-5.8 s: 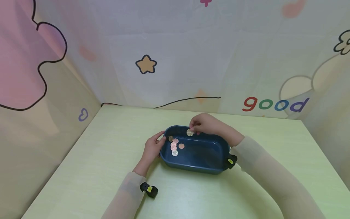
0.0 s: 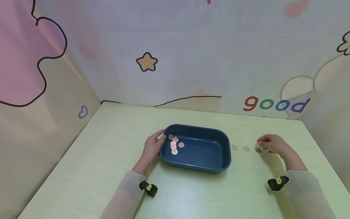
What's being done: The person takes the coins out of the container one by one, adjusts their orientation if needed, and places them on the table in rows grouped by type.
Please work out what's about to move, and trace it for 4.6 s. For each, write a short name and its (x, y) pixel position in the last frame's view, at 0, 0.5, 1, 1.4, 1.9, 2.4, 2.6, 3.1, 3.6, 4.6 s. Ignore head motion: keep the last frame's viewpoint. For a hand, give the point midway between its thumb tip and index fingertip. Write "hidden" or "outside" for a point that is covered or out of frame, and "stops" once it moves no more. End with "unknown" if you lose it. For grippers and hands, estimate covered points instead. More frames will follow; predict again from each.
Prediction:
copper coin: (173, 144) (173, 144) (173, 144) (173, 144) (173, 144) (173, 144) (174, 145) (177, 146) (178, 146) (185, 138)
right hand: (254, 140) (233, 126) (202, 125) (187, 133) (177, 140) (175, 142) (176, 143) (179, 142) (180, 143) (187, 134)

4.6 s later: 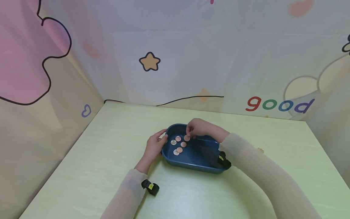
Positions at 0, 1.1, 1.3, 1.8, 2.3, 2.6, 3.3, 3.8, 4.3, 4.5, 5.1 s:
copper coin: (187, 137) (193, 133) (195, 132) (207, 137) (217, 142) (221, 146) (237, 152) (241, 160) stops
right hand: (189, 134) (195, 129) (198, 129) (208, 134) (218, 139) (222, 142) (235, 149) (241, 156) stops

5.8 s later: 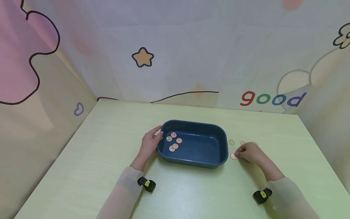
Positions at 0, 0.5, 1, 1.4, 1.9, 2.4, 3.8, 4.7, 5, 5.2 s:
copper coin: (179, 141) (179, 141) (179, 141) (179, 141) (179, 141) (179, 141) (178, 140) (182, 130) (186, 128) (191, 128)
right hand: (233, 152) (233, 152) (231, 136) (214, 127) (198, 129) (186, 134) (181, 138) (184, 128) (189, 126) (193, 126)

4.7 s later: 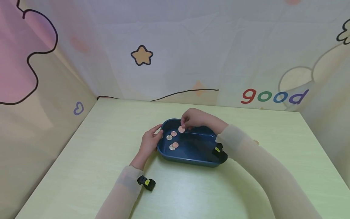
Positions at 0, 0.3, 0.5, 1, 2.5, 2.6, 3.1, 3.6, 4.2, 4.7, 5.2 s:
copper coin: (182, 129) (186, 127) (191, 127) (205, 132) (233, 145) (234, 146) (240, 150) (244, 153) (247, 156) stops
right hand: (184, 127) (189, 124) (194, 125) (207, 129) (233, 142) (234, 142) (239, 146) (243, 149) (246, 151) stops

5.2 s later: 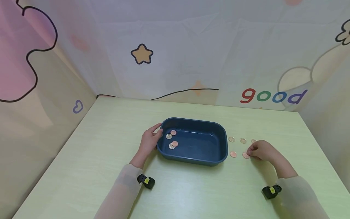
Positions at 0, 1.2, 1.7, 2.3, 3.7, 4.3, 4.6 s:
right hand: (245, 151) (239, 132) (215, 123) (188, 129) (177, 141) (178, 140) (179, 137)

